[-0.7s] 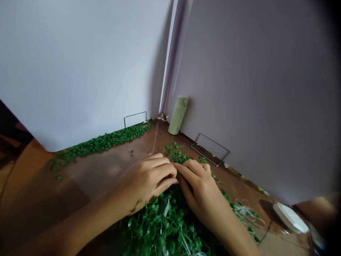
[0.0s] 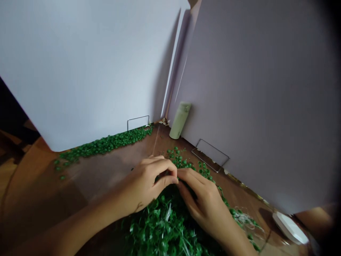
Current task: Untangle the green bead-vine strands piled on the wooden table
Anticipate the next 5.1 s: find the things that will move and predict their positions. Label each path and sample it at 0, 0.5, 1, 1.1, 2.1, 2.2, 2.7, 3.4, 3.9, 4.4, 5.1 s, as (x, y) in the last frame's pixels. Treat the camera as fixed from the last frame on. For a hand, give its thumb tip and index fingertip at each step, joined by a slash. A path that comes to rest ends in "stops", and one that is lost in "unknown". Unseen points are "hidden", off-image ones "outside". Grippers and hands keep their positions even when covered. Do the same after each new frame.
small green bead piece: hidden hidden hidden hidden (182, 180) (182, 179) (180, 171) (178, 175) (178, 177) (178, 176) (177, 182)
left hand: (177, 176)/(173, 180) (178, 178)/(176, 185) (166, 159)/(164, 163) (146, 141)/(147, 138) (178, 179)/(185, 176) (176, 177)/(182, 176) (175, 174)/(178, 158) (180, 177)/(180, 175) (178, 177)/(176, 179) (176, 175)/(176, 179) (175, 175)/(175, 182)
right hand: (178, 185)/(171, 185) (177, 188)/(185, 203) (177, 181)/(185, 196) (175, 182)/(176, 188) (175, 186)/(168, 179) (173, 186)/(169, 168) (182, 181)/(181, 183) (184, 179)/(178, 175) (184, 182)/(176, 177) (184, 182)/(178, 176) (186, 184)/(176, 178)

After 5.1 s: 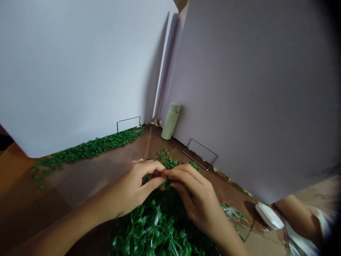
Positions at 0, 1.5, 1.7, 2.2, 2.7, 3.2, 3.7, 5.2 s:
small green bead sprig: hidden hidden hidden hidden (179, 162) (183, 160) (178, 163) (166, 173)
left hand: (164, 175)/(165, 183) (164, 176)/(165, 184) (164, 179)/(166, 188) (133, 142)/(134, 142) (133, 167)/(130, 167) (128, 175)/(127, 178) (121, 141)/(125, 137) (164, 172)/(163, 176)
right hand: (175, 184)/(165, 178) (169, 186)/(180, 202) (170, 188)/(184, 205) (166, 179)/(163, 186) (177, 168)/(175, 168) (180, 166)/(178, 167) (176, 170)/(175, 170) (170, 181)/(161, 175)

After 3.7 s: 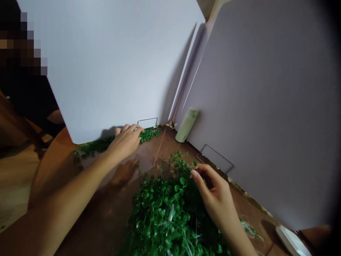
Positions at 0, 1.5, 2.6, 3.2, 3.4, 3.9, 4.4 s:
small green bead sprig: (194, 165) (183, 173) (185, 177) hidden hidden hidden hidden
left hand: (141, 138)/(145, 135) (182, 171)/(181, 175) (180, 171)/(181, 177) (183, 174)/(182, 179) (179, 166)/(178, 171) (141, 131)/(145, 127) (143, 133)/(146, 131)
right hand: (193, 172)/(190, 172) (186, 181)/(178, 173) (185, 178)/(177, 180) (188, 182)/(193, 199) (173, 197)/(173, 214) (181, 185)/(174, 180) (186, 180)/(191, 155)

